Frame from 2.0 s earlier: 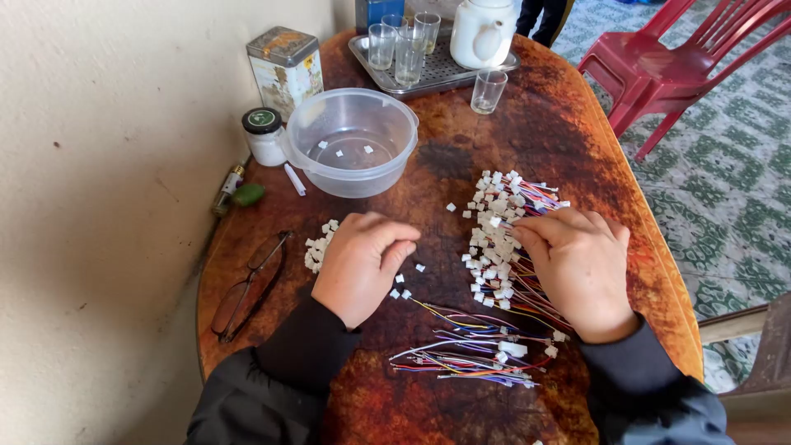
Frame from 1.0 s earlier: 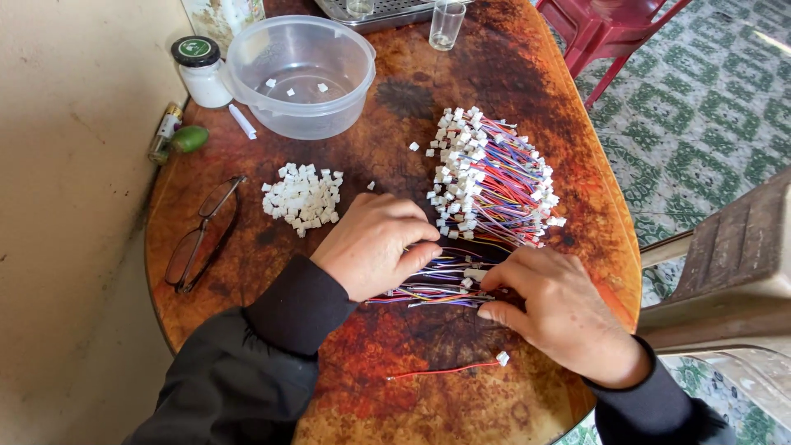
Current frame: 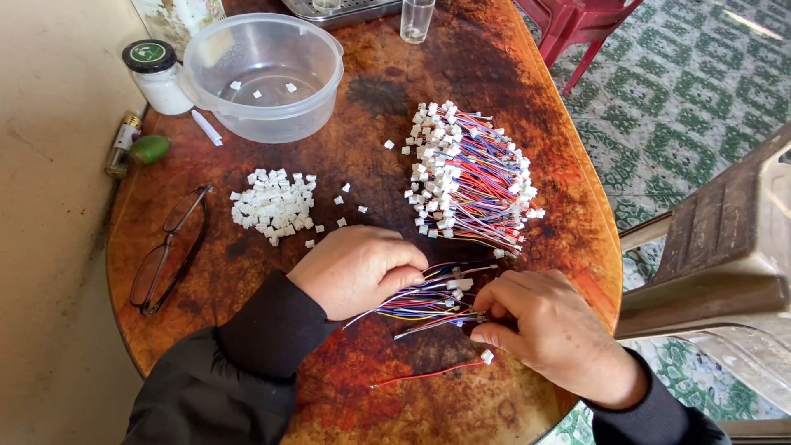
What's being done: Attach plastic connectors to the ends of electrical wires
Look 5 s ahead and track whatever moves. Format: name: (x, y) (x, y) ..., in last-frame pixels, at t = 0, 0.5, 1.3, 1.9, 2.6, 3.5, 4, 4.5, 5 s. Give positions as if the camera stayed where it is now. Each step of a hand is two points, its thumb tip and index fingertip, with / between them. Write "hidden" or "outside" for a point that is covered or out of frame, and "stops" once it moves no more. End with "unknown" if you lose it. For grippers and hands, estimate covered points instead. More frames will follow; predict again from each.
white and black wire pair: (435, 324) (461, 297) (458, 271) (397, 181) (407, 194) (523, 138) (502, 145) (437, 157) (425, 131)
white plastic connector: hidden hidden hidden hidden hidden hidden hidden (315, 192) (357, 172)
left hand: (422, 275)/(419, 272) (433, 258)/(437, 261) (428, 252)/(432, 257) (383, 186)/(392, 182) (398, 193)/(397, 184) (281, 248)/(276, 244) (293, 237)/(279, 240) (306, 217)/(305, 216) (400, 135)/(411, 128)
right hand: (469, 333)/(480, 314) (495, 316)/(497, 312) (488, 296)/(484, 253) (410, 185)/(404, 187) (418, 203)/(411, 197) (536, 154)/(535, 147) (516, 165)/(514, 149) (451, 165)/(449, 173) (439, 141)/(438, 147)

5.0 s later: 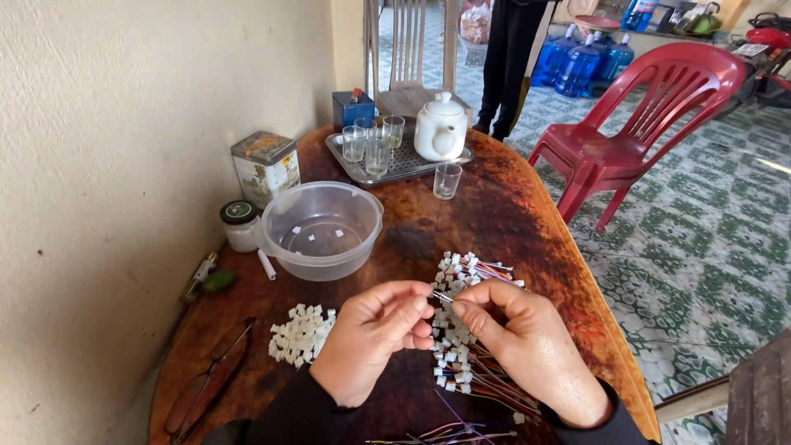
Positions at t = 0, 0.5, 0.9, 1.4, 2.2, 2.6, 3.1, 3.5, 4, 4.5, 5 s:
white and black wire pair: (445, 298) (436, 313) (441, 312) (447, 322) (459, 325) (441, 321) (475, 318) hidden hidden hidden hidden
white plastic connector: (385, 328) (424, 313) (418, 312) (419, 315) (427, 320) (427, 321) (463, 312) hidden hidden hidden hidden
left hand: (423, 302)/(434, 293) (426, 318)/(430, 321) (416, 315)/(432, 299) (414, 318)/(426, 304) (425, 323)/(434, 309) (424, 328)/(433, 305) (306, 337)/(319, 350) (353, 335)/(339, 332) (357, 322)/(346, 323) (421, 359)/(430, 353) (415, 355)/(420, 353)
right hand: (457, 309)/(456, 312) (447, 323)/(444, 324) (451, 322)/(451, 325) (447, 328)/(447, 334) (448, 329)/(449, 335) (443, 331)/(440, 334) (482, 319)/(485, 317) (536, 298)/(528, 285) outside outside outside

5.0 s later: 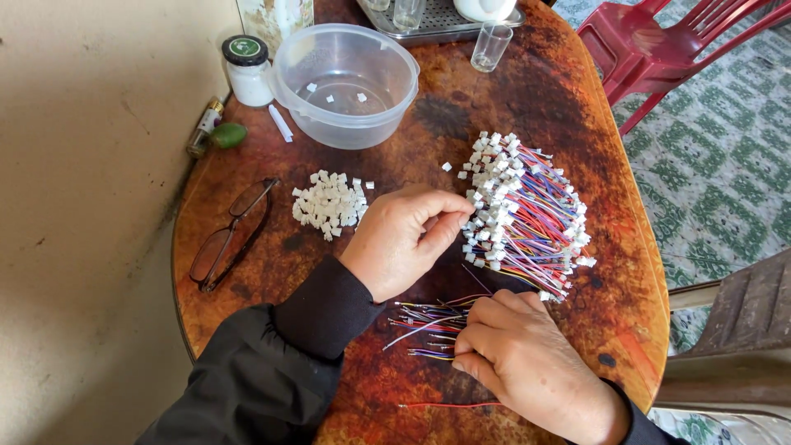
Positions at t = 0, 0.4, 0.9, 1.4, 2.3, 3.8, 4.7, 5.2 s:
yellow wire with connector: hidden (489, 290) (477, 374) (490, 396) stops
purple wire pair: hidden hidden hidden hidden (492, 226) (465, 214) stops
white plastic connector: hidden hidden hidden hidden (469, 228) (452, 202) (454, 207) (460, 211)
left hand: (465, 216)/(469, 215) (457, 210)/(470, 197) (458, 212)/(467, 206) (462, 216)/(474, 208) (472, 227)/(482, 217) (448, 197)/(459, 194) (444, 199)/(455, 199) (456, 206)/(462, 204)
right hand: (450, 358)/(464, 359) (502, 312)/(502, 319) (483, 355)/(491, 355) (454, 363)/(472, 363) (513, 238)/(523, 235) (475, 220)/(471, 228) stops

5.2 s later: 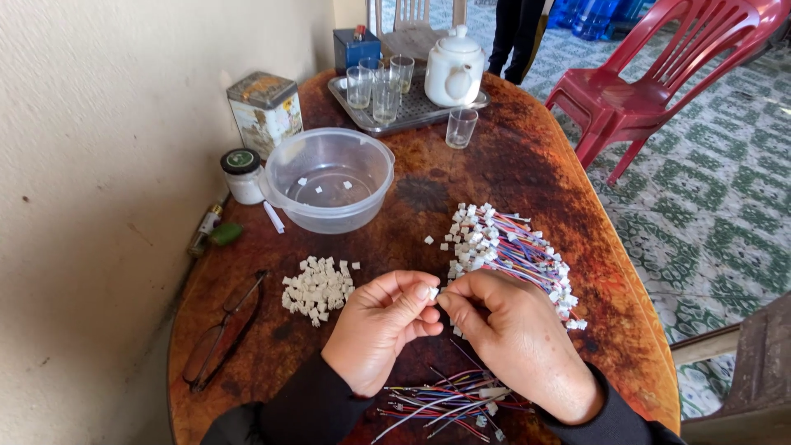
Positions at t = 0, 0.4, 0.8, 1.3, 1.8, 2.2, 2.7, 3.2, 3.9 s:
purple wire pair: (441, 294) (467, 317) (498, 298) hidden hidden hidden hidden hidden hidden
white plastic connector: (433, 293) (454, 314) (486, 295) hidden hidden hidden hidden hidden hidden
red wire pair with connector: hidden hidden hidden hidden hidden outside (501, 432) (490, 370) (439, 302)
left hand: (429, 289)/(436, 284) (361, 278)/(374, 259) (363, 318)/(377, 315) (327, 319)/(342, 324) outside/(434, 404) (440, 415)/(427, 420) (456, 421)/(460, 399) (452, 394)/(455, 388) (426, 297)/(433, 289)
right hand: (444, 299)/(449, 308) (470, 324)/(464, 322) (502, 298)/(502, 295) (487, 346)/(487, 344) outside/(491, 440) outside (541, 435)/(566, 439) (509, 385)/(468, 350) (451, 307)/(445, 306)

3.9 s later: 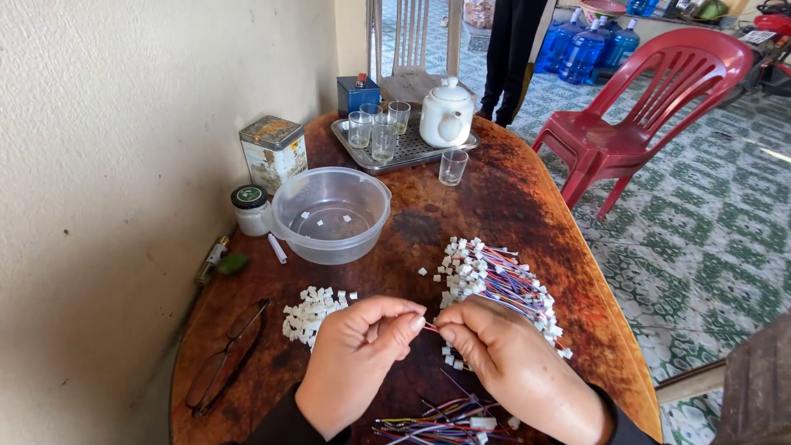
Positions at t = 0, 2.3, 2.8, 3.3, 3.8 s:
red wire pair with connector: (431, 328) hidden hidden outside outside

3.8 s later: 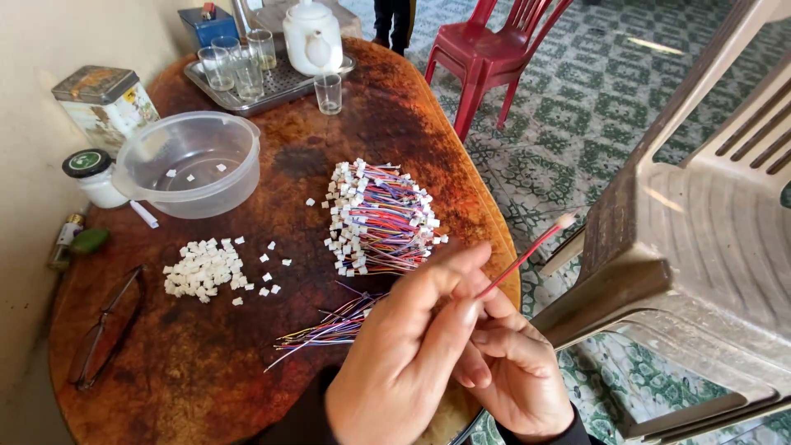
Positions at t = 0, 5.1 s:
red wire pair with connector: (519, 261) (374, 255)
left hand: (461, 302)/(476, 292) (358, 295)/(350, 306)

